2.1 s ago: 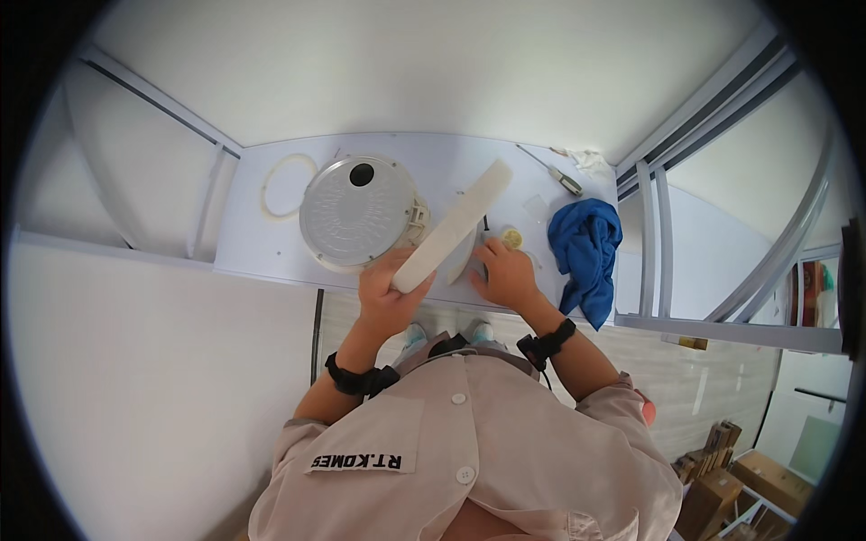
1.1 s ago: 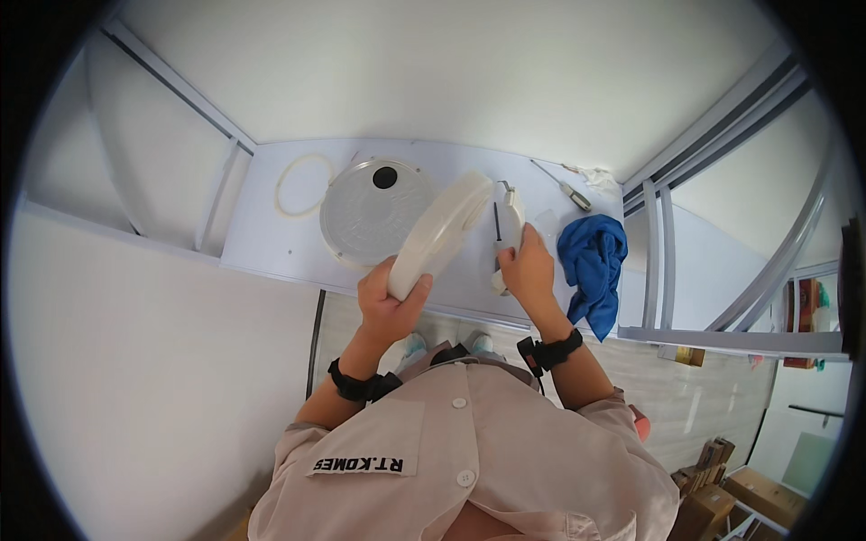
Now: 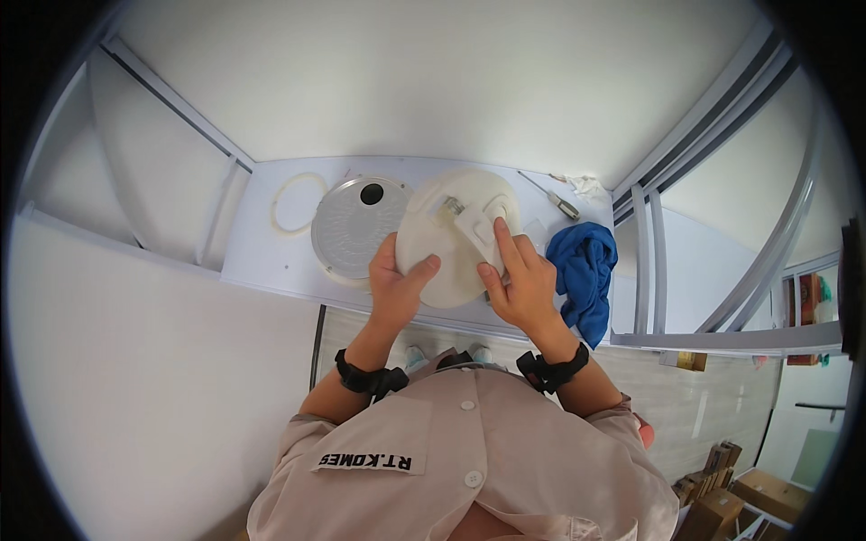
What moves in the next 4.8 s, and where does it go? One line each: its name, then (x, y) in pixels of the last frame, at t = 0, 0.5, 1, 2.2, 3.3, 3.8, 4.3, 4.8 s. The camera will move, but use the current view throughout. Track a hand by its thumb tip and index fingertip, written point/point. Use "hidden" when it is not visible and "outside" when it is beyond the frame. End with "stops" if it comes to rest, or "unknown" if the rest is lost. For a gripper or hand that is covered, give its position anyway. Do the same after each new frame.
round cream cooker lid: (455, 238) (457, 245) (455, 247) (452, 262) (448, 260) (455, 268) stops
cream lid handle: (480, 235) (473, 236) (470, 240) (462, 243) (448, 292) (454, 304) stops
left hand: (434, 258)/(424, 235) (438, 265)/(429, 240) (436, 267)/(426, 244) (433, 271)/(419, 240) (374, 297)/(386, 245) (387, 310)/(389, 249) (402, 316)/(387, 251) (409, 314)/(389, 253)
right hand: (477, 267)/(493, 218) (469, 264)/(478, 216) (469, 268)/(475, 219) (462, 276)/(465, 225) (521, 293)/(531, 226) (519, 311)/(530, 245) (522, 306)/(535, 240) (504, 320)/(530, 246)

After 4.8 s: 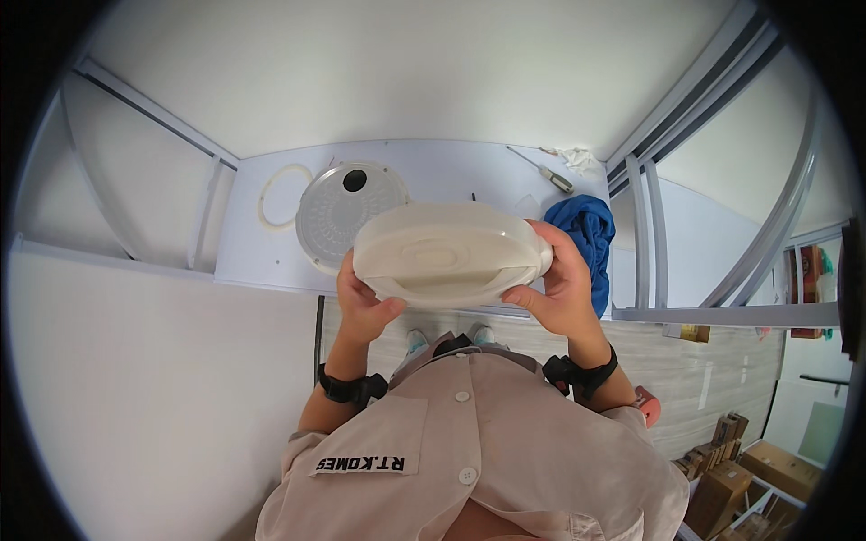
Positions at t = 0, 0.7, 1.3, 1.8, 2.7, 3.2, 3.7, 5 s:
round cream cooker lid: (448, 252) (448, 257) (454, 235) (407, 239) (337, 219) (333, 211) (338, 215) (344, 213)
cream lid handle: (449, 293) (454, 296) (454, 229) (406, 237) (341, 198) (337, 195) (340, 202) (350, 201)
left hand: (400, 303)/(376, 241) (410, 308)/(384, 245) (424, 279)/(371, 206) (367, 252)/(335, 212) (315, 245)/(311, 184) (314, 243)/(311, 179) (320, 221)/(321, 189) (312, 198)/(325, 191)
right hand: (498, 303)/(521, 223) (507, 301)/(530, 229) (522, 245)/(535, 210) (479, 245)/(491, 203) (409, 220)/(453, 192) (402, 216)/(449, 185) (395, 224)/(424, 193) (387, 221)/(430, 193)

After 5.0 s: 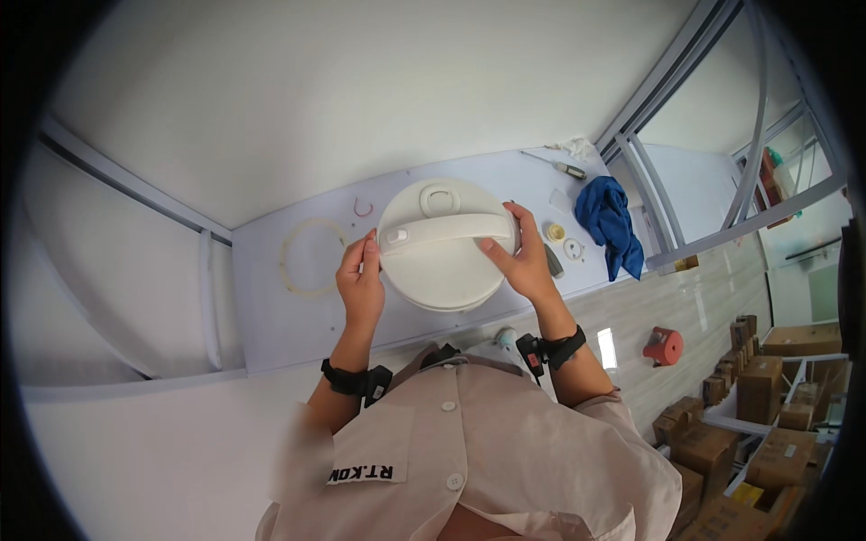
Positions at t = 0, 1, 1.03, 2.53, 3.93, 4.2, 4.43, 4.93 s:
round cream cooker lid: (444, 243) (441, 242) (442, 242) (433, 242) (420, 246) stops
cream lid handle: (447, 229) (446, 231) (446, 232) (435, 235) (429, 240) stops
left hand: (369, 242)/(375, 233) (371, 240)/(368, 228) (370, 240)/(368, 228) (389, 247)/(353, 224) (566, 270)/(568, 265) (555, 275)/(554, 267) (549, 279)/(547, 267) (572, 261)/(566, 253)
right hand: (481, 241)/(502, 206) (485, 252)/(502, 209) (487, 254)/(502, 209) (472, 291)/(494, 227) (580, 269)/(582, 257) (573, 269)/(576, 262) (569, 264)/(572, 260) (574, 255)/(577, 248)

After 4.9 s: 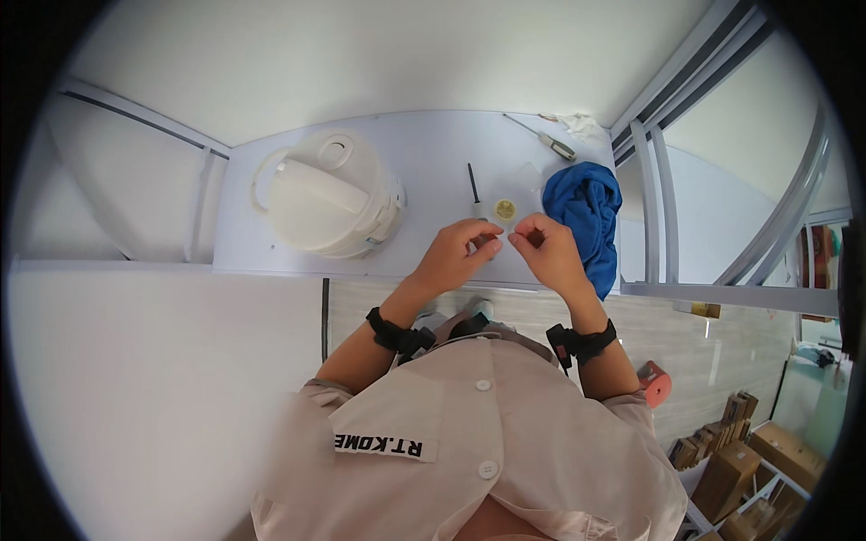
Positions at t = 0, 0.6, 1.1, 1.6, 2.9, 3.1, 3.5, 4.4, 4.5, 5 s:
round cream cooker lid: (321, 192) (321, 192) (321, 192) (321, 192) (338, 191) (330, 187) (339, 185) (470, 195) (451, 204) (421, 230)
cream lid handle: (319, 187) (319, 187) (319, 187) (319, 187) (339, 183) (333, 177) (338, 181) (458, 220) (441, 228) hidden
left hand: (497, 246)/(498, 235) (491, 233)/(491, 230) (458, 238)/(455, 236) (459, 241)/(459, 240) (276, 167)/(288, 182) (267, 162)/(279, 177) (269, 162)/(283, 183) (378, 219)/(374, 216) (370, 220)/(368, 217) (329, 227)/(322, 227)
right hand: (512, 240)/(518, 234) (497, 239)/(494, 223) (497, 239)/(500, 227) (499, 236)/(500, 227) (367, 248)/(398, 171) (356, 245)/(393, 167) (371, 238)/(423, 166) (466, 263)/(486, 236) (451, 263)/(464, 242) (433, 278)/(423, 265)

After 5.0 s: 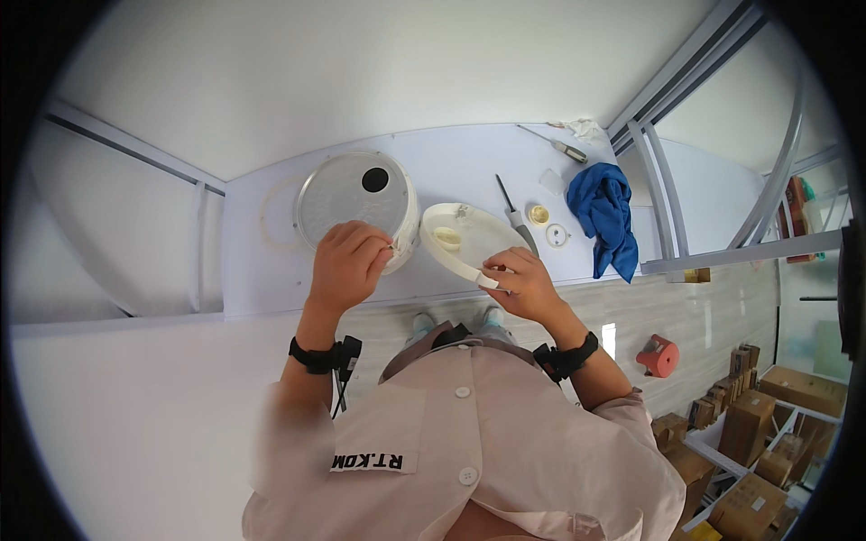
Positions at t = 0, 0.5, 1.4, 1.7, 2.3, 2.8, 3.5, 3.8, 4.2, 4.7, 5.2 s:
round cream cooker lid: (474, 243) (478, 229) stops
large gray-handled screwdriver: (518, 223) (518, 223) (518, 223) (533, 247) (550, 213) (602, 238) (637, 257) (669, 249) (648, 234) (566, 238) (549, 239)
tiny metal screw: hidden hidden hidden hidden (484, 258) (504, 238) (525, 245) (524, 238) hidden hidden hidden
left hand: (387, 251)/(381, 250) (468, 289)/(460, 283) (473, 269)/(478, 261) (473, 271)/(472, 263) (482, 262)/(479, 254) (495, 244)/(498, 236) (521, 249)/(524, 242) (522, 243)/(526, 238) (540, 263)/(539, 254) (498, 274)/(496, 260) (491, 278)/(496, 249)
right hand: (489, 288)/(482, 276) (492, 279)/(479, 274) (529, 255)/(531, 236) (522, 259)/(527, 228) (561, 229)/(559, 213) (609, 254)/(606, 235) (632, 275)/(637, 252) (631, 271)/(654, 239) (596, 255)/(612, 213) (550, 253)/(565, 221) (538, 253)/(557, 224)

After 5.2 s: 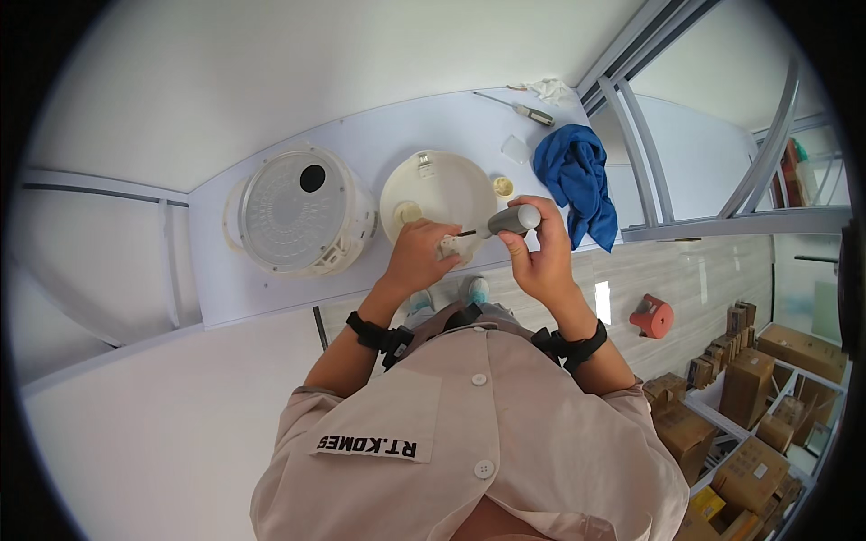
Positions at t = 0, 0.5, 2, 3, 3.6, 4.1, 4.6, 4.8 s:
large gray-handled screwdriver: (497, 226) (487, 225) (473, 248) (465, 261) (466, 250) (464, 259) (460, 256) (463, 248)
left hand: (456, 260)/(459, 229) (455, 282)/(459, 222) (453, 271)/(459, 230) stops
right hand: (497, 234)/(516, 200) (486, 231)/(506, 199) (469, 257)/(489, 224) (463, 271)/(479, 250) (470, 273)/(495, 249) (460, 264)/(484, 247) (445, 272)/(471, 252) (471, 272)/(493, 249)

